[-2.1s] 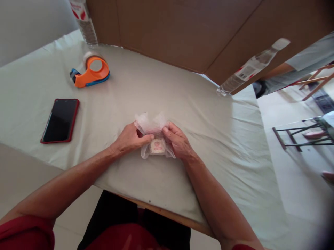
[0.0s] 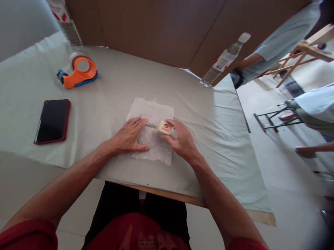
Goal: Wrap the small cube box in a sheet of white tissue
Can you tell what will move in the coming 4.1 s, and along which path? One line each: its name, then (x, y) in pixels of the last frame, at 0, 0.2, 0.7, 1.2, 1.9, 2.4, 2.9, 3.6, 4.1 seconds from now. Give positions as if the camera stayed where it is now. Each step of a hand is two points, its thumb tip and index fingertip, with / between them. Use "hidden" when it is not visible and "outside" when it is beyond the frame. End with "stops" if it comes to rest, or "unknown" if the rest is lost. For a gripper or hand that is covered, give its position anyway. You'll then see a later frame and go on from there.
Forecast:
small cream cube box with red logo: (164, 128) (188, 133) (190, 133) (186, 134) (151, 129) (149, 130) (149, 131) (151, 131) (151, 135)
translucent white wrapping sheet: (151, 131) (151, 131) (151, 131) (151, 131) (151, 131) (151, 131) (151, 131) (154, 132) (158, 121)
left hand: (148, 150)/(149, 121) (150, 149)/(149, 121) (150, 148)/(146, 122) (145, 136)/(145, 116) (136, 136)/(143, 117) (135, 135)/(143, 118) (133, 130)/(141, 115) (138, 153)/(143, 154) (146, 129)/(144, 131)
right hand: (161, 135)/(162, 121) (189, 140)/(191, 126) (152, 136)/(153, 123) (179, 135)/(179, 121) (151, 135)/(147, 121) (150, 137)/(148, 122) (150, 138)/(147, 122) (155, 139)/(150, 120) (167, 134)/(158, 123)

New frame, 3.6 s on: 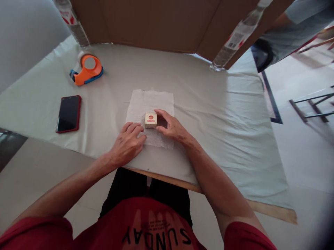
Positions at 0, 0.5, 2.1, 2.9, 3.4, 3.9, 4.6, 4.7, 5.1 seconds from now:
translucent white wrapping sheet: (150, 118) (152, 107) (150, 111) (145, 106) (149, 110) (151, 110) (155, 110) (155, 109) (156, 107)
left hand: (139, 141)/(145, 142) (146, 118)/(144, 120) (147, 117)/(146, 120) (150, 116)/(148, 119) (136, 119)/(139, 113) (132, 119)/(127, 117) (140, 119)/(131, 118) (141, 118)/(136, 117) (140, 121)/(138, 119)
right hand: (157, 128)/(151, 110) (165, 120)/(158, 112) unknown

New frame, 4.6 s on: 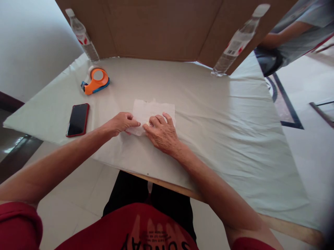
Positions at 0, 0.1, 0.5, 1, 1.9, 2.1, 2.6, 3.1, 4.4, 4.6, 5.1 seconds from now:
small cream cube box with red logo: (148, 128) (148, 128) (148, 128) (148, 128) (155, 130) stops
translucent white wrapping sheet: (153, 116) (153, 116) (154, 114) (158, 113) (159, 120) (160, 119) (158, 119) (154, 116) (155, 119) (155, 120) (154, 116)
left hand: (141, 124)/(133, 123) (142, 124)/(138, 123) (141, 126)/(139, 124) (147, 120)/(146, 120) (152, 128)/(154, 127) (152, 129)/(154, 127) (153, 129)/(155, 129) (153, 132)/(157, 125) (153, 127)/(158, 127) stops
right hand: (147, 130)/(146, 127) (147, 130)/(146, 128) (147, 130)/(145, 127) (148, 131)/(146, 113) (165, 126)/(175, 116) (165, 128)/(172, 115) (162, 122)/(168, 113) (156, 130)/(157, 116) (162, 114)/(162, 111) (158, 111)/(162, 108) (155, 109)/(158, 110)

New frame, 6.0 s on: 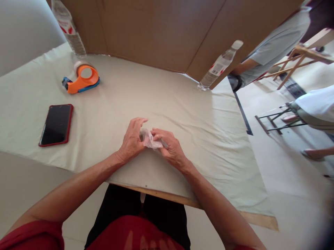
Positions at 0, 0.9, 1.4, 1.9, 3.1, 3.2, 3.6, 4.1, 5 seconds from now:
small cream cube box with red logo: (151, 141) (153, 142) (152, 139) (149, 137) (149, 137) (149, 136) stops
left hand: (150, 137)/(147, 126) (151, 137)/(150, 128) (151, 139)/(146, 120) (150, 134)/(144, 116) (152, 132)/(147, 118) (152, 131)/(148, 119) (150, 129)/(148, 120) (148, 129)/(146, 118) (146, 134)/(143, 116)
right hand: (159, 143)/(153, 141) (155, 129)/(157, 135) (155, 124)/(153, 132) (150, 132)/(151, 122) (150, 123)/(149, 129) (151, 124)/(149, 130) (150, 131)/(146, 129) (162, 122)/(156, 124) (155, 129)/(154, 120)

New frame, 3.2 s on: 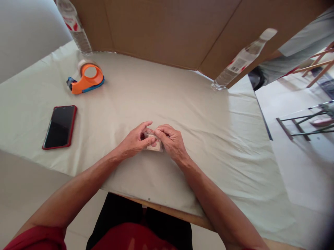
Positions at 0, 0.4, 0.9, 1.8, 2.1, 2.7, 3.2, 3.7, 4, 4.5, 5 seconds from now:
translucent white wrapping sheet: (152, 140) (153, 141) (153, 140) (153, 140) (153, 140) (153, 138) (154, 138) (155, 132) (156, 131) (153, 131) (156, 125)
left hand: (157, 138)/(153, 123) (154, 136)/(153, 124) (153, 135)/(151, 123) (150, 141)/(148, 119) (150, 142)/(148, 121) (152, 139)/(148, 119) (153, 143)/(150, 122) (152, 144)/(154, 117) (154, 140)/(150, 114) (148, 132)/(152, 121) (149, 130)/(140, 123)
right hand: (156, 130)/(154, 137) (155, 138)/(150, 135) (169, 129)/(162, 130) (160, 137)/(160, 126) (152, 147)/(153, 127) (160, 137)/(158, 126) (157, 137)/(157, 129) (161, 119)/(159, 123) (158, 98)/(159, 104) (150, 126)/(156, 118) (164, 119)/(165, 122)

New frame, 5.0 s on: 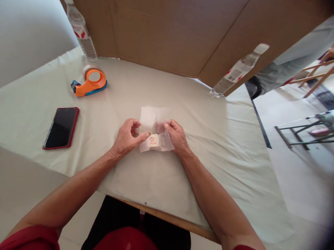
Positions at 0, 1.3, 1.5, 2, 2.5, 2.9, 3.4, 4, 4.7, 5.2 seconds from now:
small cream cube box with red logo: (154, 141) (152, 139) (152, 139) (169, 138) (194, 157) (194, 157) (194, 157) (194, 157) (181, 153) (148, 143)
translucent white wrapping sheet: (156, 129) (153, 135) (151, 139) (151, 139) (151, 139) (151, 139) (150, 136) (152, 137) (147, 144) (147, 144)
left hand: (148, 133)/(141, 126) (138, 127)/(142, 124) (141, 139)/(143, 134) (149, 160)/(152, 128) (152, 159)/(150, 127) (151, 159)/(150, 128) (146, 152)/(149, 133) (144, 156)/(147, 128) (145, 153)/(147, 129) (144, 153)/(146, 130)
right hand: (164, 123)/(165, 127) (158, 167)/(153, 161) (160, 171)/(155, 170) (167, 144)/(169, 130) (176, 152)/(175, 136) (154, 142)/(157, 130) (155, 141)/(159, 129) (153, 129)/(155, 124) (176, 152)/(177, 135) (151, 146)/(150, 129)

